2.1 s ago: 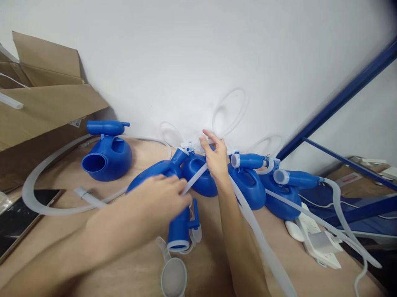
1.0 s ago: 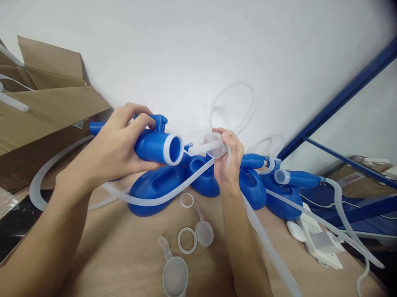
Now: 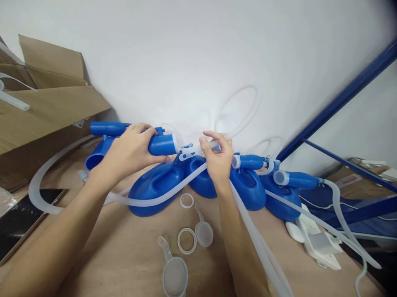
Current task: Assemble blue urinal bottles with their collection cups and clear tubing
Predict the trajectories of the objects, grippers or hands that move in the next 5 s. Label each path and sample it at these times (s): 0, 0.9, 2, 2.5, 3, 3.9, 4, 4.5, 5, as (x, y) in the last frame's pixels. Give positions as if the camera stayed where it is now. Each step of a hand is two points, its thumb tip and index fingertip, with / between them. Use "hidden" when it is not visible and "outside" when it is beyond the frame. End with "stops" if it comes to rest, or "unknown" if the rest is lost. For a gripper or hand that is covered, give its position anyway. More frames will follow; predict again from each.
blue collection cup with handle: (158, 144) (167, 164) (214, 226) stops
clear tubing with end cap: (251, 228) (255, 228) (259, 228) (254, 230) (262, 220) (270, 214) stops
blue urinal bottle: (158, 186) (158, 186) (158, 186) (157, 193) (144, 195) (144, 196) stops
left hand: (174, 157)/(161, 140) (166, 179)/(175, 152) (200, 217)/(224, 214) (175, 172)/(170, 162) (158, 179)/(165, 168) stops
right hand: (202, 136)/(202, 134) (201, 140)/(201, 135) (200, 140)/(200, 135) (201, 139)/(198, 139) (189, 139)/(187, 137) (181, 151)/(172, 158) (180, 153)/(171, 156) (166, 177)/(168, 153) (168, 171)/(168, 154)

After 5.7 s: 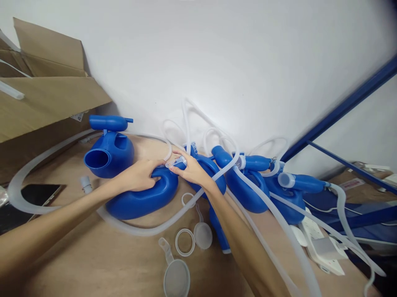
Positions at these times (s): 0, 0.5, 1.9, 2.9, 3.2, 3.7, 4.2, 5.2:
clear tubing with end cap: (280, 219) (281, 216) (294, 220) (288, 213) stops
left hand: (159, 175)/(168, 168) (159, 176)/(168, 169) (163, 175)/(167, 164) (171, 165)/(169, 168) (171, 166)/(171, 167) (171, 167)/(170, 167) (171, 168)/(171, 167) (164, 170)/(170, 171)
right hand: (169, 169)/(169, 150) (168, 169)/(169, 151) (176, 169)/(178, 148) (174, 162)/(178, 152) (174, 162)/(178, 154) (174, 164)/(179, 153) (173, 163)/(179, 155) (176, 163)/(180, 157)

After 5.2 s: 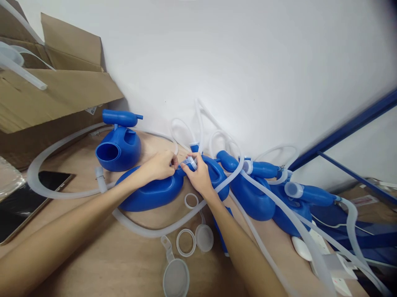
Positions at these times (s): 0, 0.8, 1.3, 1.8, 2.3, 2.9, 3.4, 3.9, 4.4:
blue collection cup with handle: (222, 231) (222, 231) (222, 231) (222, 231) (240, 238) (243, 198) (321, 199) hidden hidden
clear tubing with end cap: (298, 223) (296, 221) (304, 229) (305, 228) (309, 236) (330, 244) (332, 247) (335, 249) (206, 178)
blue urinal bottle: (152, 191) (151, 188) (154, 188) (155, 188) (160, 206) stops
left hand: (171, 168)/(176, 169) (179, 170)/(178, 167) (182, 174)/(182, 164) (182, 171)/(182, 161) (175, 237)/(171, 223) (182, 191)/(178, 194) unknown
right hand: (183, 163)/(187, 156) (183, 168)/(188, 157) (184, 171)/(185, 152) (229, 214)/(229, 197) (223, 223)/(222, 210) (235, 185)/(230, 166) (323, 165)/(272, 136) (269, 163)/(232, 155) (259, 200)/(247, 178)

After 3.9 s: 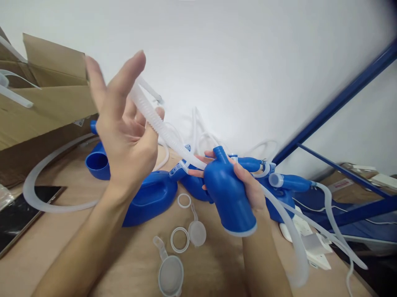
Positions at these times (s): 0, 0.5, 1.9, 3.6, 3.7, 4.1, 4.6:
blue collection cup with handle: (228, 195) (261, 208) (246, 185) hidden hidden (279, 192) (268, 199)
clear tubing with end cap: (288, 221) (186, 175) (161, 210) (248, 228) (247, 227) (204, 203) (191, 219)
left hand: (171, 117)/(144, 59) (82, 93)/(91, 86) (205, 178)/(213, 156) (209, 190)/(217, 192) (208, 190)/(215, 194) (208, 183)/(216, 181) (212, 175)/(203, 175)
right hand: (232, 157)/(207, 154) (233, 190)/(228, 173) (224, 185)/(218, 162) unknown

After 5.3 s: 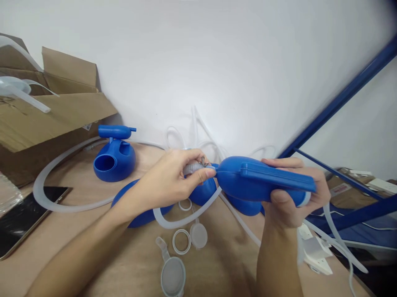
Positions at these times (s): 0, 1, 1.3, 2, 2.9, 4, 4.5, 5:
blue collection cup with handle: (257, 181) (280, 176) (276, 176) (271, 174) (269, 170) hidden (132, 52) (215, 160)
clear tubing with end cap: (194, 216) (210, 197) (210, 196) (211, 195) (211, 198) hidden (189, 205) (201, 212)
small clear lid with strap: (198, 235) (198, 235) (198, 235) (198, 235) (198, 235) (198, 231) (210, 229) (270, 164)
large white plastic ring: (181, 241) (181, 241) (181, 241) (181, 241) (181, 241) (192, 252) (241, 291) (241, 291)
left hand: (214, 170)/(208, 174) (213, 156)/(201, 179) (215, 156)/(201, 178) (218, 158)/(210, 179) (216, 168)/(211, 162) unknown
right hand: (267, 188)/(277, 174) (290, 191)/(307, 173) (282, 193)/(305, 174) (275, 188)/(292, 172) (282, 181)/(290, 168) (200, 241)/(194, 225) (210, 228)/(205, 220) (301, 160)/(274, 159)

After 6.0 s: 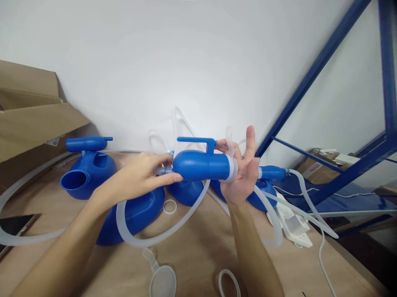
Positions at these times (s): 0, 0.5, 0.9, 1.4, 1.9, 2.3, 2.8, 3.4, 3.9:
blue collection cup with handle: (202, 166) (193, 175) (195, 180) (197, 177) (189, 174) (191, 174) (187, 168) (190, 174) (189, 173)
clear tubing with end cap: (183, 223) (184, 224) (183, 221) (180, 219) (186, 223) (197, 241) (188, 221) (189, 216) (191, 215)
small clear lid with strap: (232, 167) (221, 175) (220, 181) (216, 176) (211, 168) (214, 169) (211, 164) hidden hidden
left hand: (183, 178)/(177, 169) (193, 193)/(191, 157) (189, 193)/(194, 161) (183, 186)/(191, 167) (193, 190)/(193, 159) (198, 189)/(191, 164) (194, 182)/(187, 154) (187, 184)/(187, 157) (185, 182)/(185, 157)
right hand: (256, 154)/(245, 124) (253, 184)/(235, 125) (251, 187)/(230, 129) (237, 154)/(210, 135) (204, 160)/(203, 142) (208, 161)/(215, 135) (206, 157)/(201, 154) (208, 155)/(204, 158) (209, 156)/(204, 160)

